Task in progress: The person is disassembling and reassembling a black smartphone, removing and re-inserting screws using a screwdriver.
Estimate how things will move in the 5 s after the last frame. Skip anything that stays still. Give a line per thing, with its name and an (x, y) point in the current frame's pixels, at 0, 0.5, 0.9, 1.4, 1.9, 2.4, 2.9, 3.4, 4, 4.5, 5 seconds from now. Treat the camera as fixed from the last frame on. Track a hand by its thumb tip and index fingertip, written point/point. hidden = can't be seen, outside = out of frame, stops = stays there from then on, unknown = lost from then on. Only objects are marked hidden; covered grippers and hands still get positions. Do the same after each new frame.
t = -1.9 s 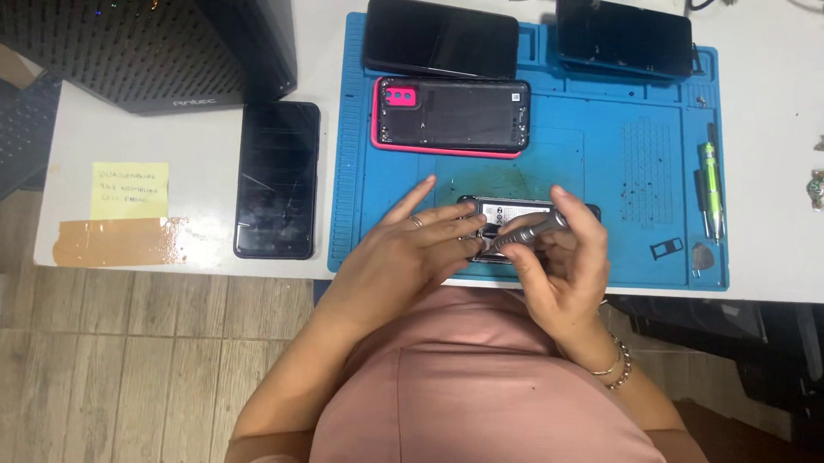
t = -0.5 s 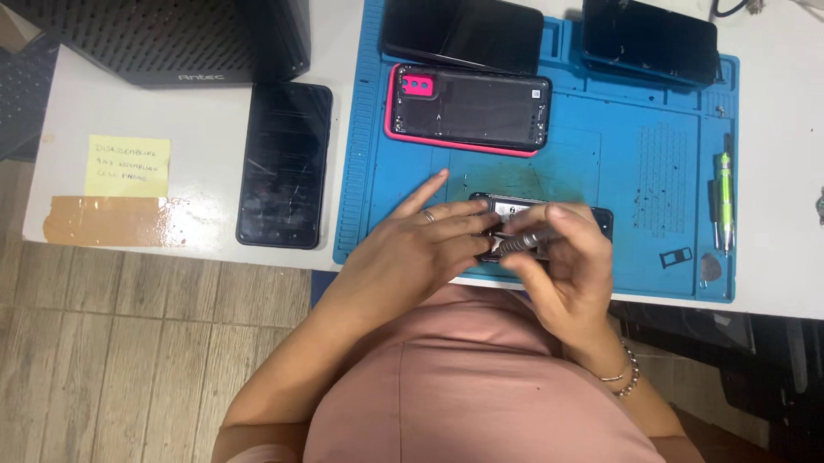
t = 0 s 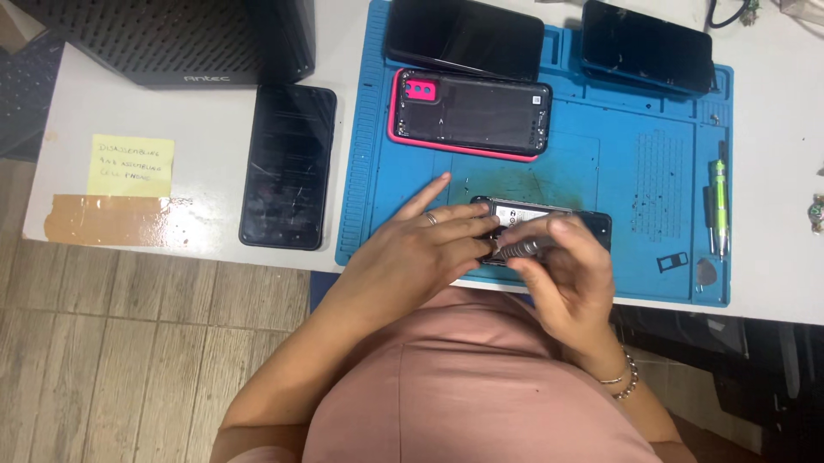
silver precision screwdriver: (528, 247) (521, 253) (524, 249) (561, 244) (669, 284) (776, 259) (769, 254) (770, 252) (767, 252) (766, 252) (733, 252)
left hand: (483, 267)/(494, 253) (482, 267)/(498, 245) (480, 268)/(494, 254) (495, 267)/(505, 250) (582, 277)/(583, 277) (653, 274)/(649, 276) (648, 271)/(646, 275) (641, 269)/(640, 273) (631, 274)/(646, 268) (631, 275)/(644, 268) (626, 277)/(646, 250)
right hand: (514, 263)/(552, 226) (521, 269)/(553, 235) (495, 273)/(554, 223) (539, 261)/(612, 220) (624, 293)/(757, 279) (729, 250)/outside (725, 254)/outside (723, 252)/outside (723, 253)/outside (724, 252)/outside (690, 261)/(787, 220)

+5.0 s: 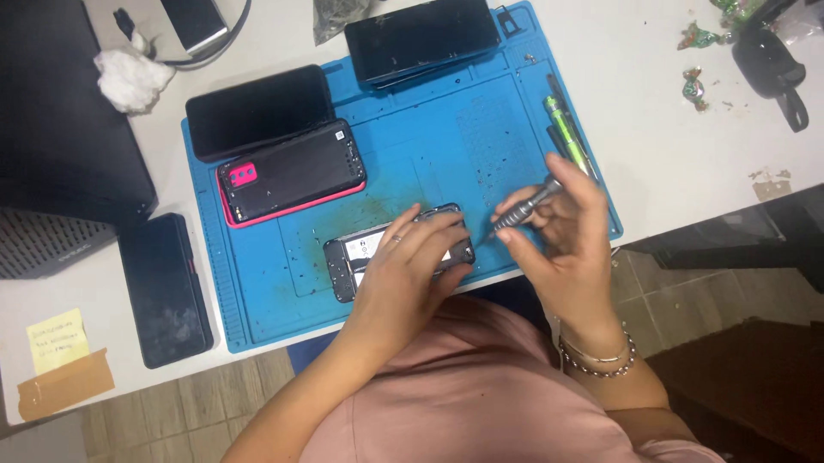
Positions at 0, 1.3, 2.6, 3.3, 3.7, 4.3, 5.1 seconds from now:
silver precision screwdriver: (525, 210) (520, 216) (534, 216) (521, 220) (520, 220) (515, 223) (481, 250)
left hand: (469, 265)/(469, 235) (460, 256)/(459, 254) (471, 274)/(478, 262) (459, 271)/(469, 261) (465, 272)/(469, 263) (458, 271)/(461, 268) (451, 270)/(458, 266)
right hand: (501, 232)/(549, 162) (494, 238)/(555, 171) (507, 238)/(568, 174) (497, 240)/(554, 178) (497, 238)/(554, 178) (498, 243)/(545, 177) (470, 262)/(464, 227)

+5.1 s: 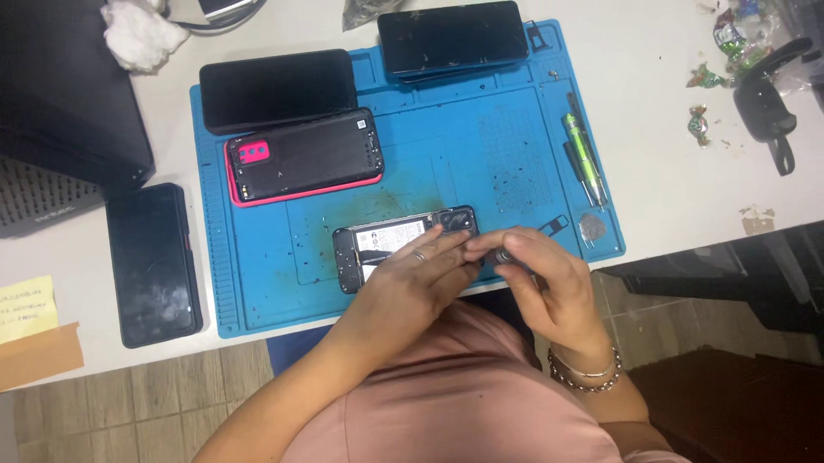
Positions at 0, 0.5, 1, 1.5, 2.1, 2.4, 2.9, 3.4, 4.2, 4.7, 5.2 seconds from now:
silver precision screwdriver: (507, 255) (509, 254) (507, 256) (510, 252) (515, 248) (502, 255) (550, 208) (527, 182) (504, 202) (501, 203) (495, 207)
left hand: (467, 273)/(473, 270) (465, 273)/(469, 270) (466, 273)/(467, 268) (465, 273)/(468, 268) (461, 272)/(467, 267) (462, 273)/(468, 266) (438, 283)/(435, 223) (443, 279)/(437, 231) (435, 285)/(435, 231) (435, 291)/(440, 273) (424, 282)/(440, 267)
right hand: (492, 266)/(496, 231) (495, 267)/(523, 227) (488, 267)/(523, 234) (495, 263)/(536, 224) (485, 259)/(539, 217) (488, 267)/(521, 227) (514, 211)/(596, 162) (520, 189)/(577, 134) (481, 225)/(540, 154) (488, 221)/(541, 153) (485, 224)/(534, 155)

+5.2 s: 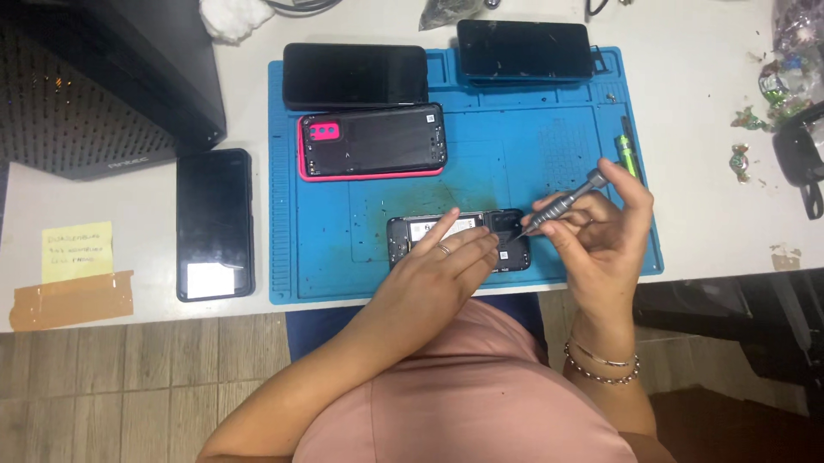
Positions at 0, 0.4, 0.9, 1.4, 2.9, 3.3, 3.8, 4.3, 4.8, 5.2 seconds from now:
silver precision screwdriver: (559, 207) (561, 208) (557, 208) (561, 208) (568, 210) (573, 211) (571, 213) (571, 212) (542, 241) (543, 244)
left hand: (483, 269)/(498, 258) (475, 275)/(497, 259) (478, 286)/(493, 272) (340, 234)/(350, 220) (492, 260)/(492, 267) (494, 262)/(497, 262) (490, 262)/(499, 266) (487, 270)/(503, 260) (476, 275)/(499, 257) (470, 278)/(499, 261)
right hand: (544, 222)/(606, 162) (543, 225)/(603, 167) (541, 224)/(602, 167) (547, 227)/(606, 169) (550, 227)/(611, 172) (553, 230)/(614, 175) (551, 231)/(612, 177) (550, 231)/(612, 176) (522, 264)/(576, 209) (523, 266)/(579, 220)

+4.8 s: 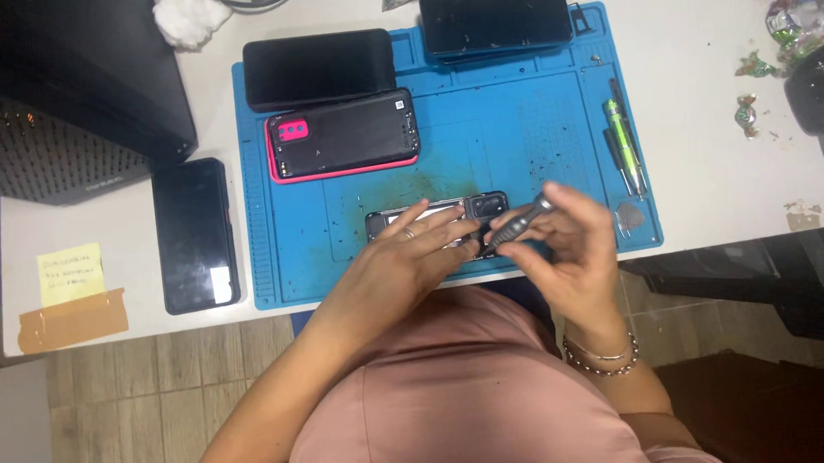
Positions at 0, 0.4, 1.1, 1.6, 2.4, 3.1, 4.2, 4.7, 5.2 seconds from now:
silver precision screwdriver: (518, 226) (520, 229) (517, 230) (510, 233) (498, 246) (497, 245) (583, 166) (598, 167) (602, 169)
left hand: (456, 266)/(479, 246) (451, 270)/(479, 249) (458, 260)/(472, 248) (456, 262)/(468, 251) (457, 262)/(481, 229) (458, 263)/(472, 242) (456, 264)/(467, 252) (475, 132)/(472, 147) (470, 141)/(484, 139)
right hand: (501, 252)/(548, 190) (502, 253)/(553, 202) (502, 248)/(553, 197) (496, 257)/(542, 210) (501, 264)/(513, 233) (487, 259)/(522, 222) (563, 170)/(638, 132) (578, 176)/(654, 132) (585, 175)/(662, 135)

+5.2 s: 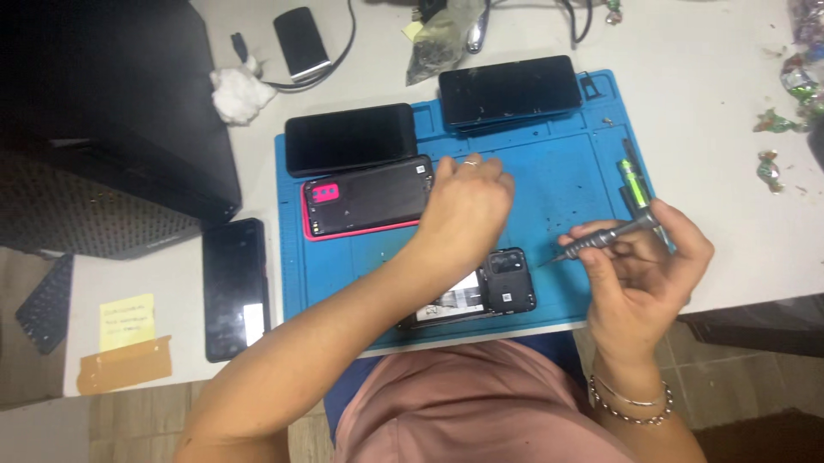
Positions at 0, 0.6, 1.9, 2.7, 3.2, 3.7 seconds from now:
silver precision screwdriver: (603, 239) (551, 238) (536, 250) (528, 244) (499, 223) (498, 225)
left hand: (482, 203)/(495, 201) (454, 250)/(456, 253) (462, 260)/(468, 255) (492, 325)/(493, 295) (497, 334)/(483, 291) (498, 335)/(483, 290)
right hand: (587, 244)/(658, 210) (534, 252)/(582, 210) (525, 263)/(566, 224) (515, 261)/(558, 218) (486, 241)/(522, 196) (485, 245)/(521, 197)

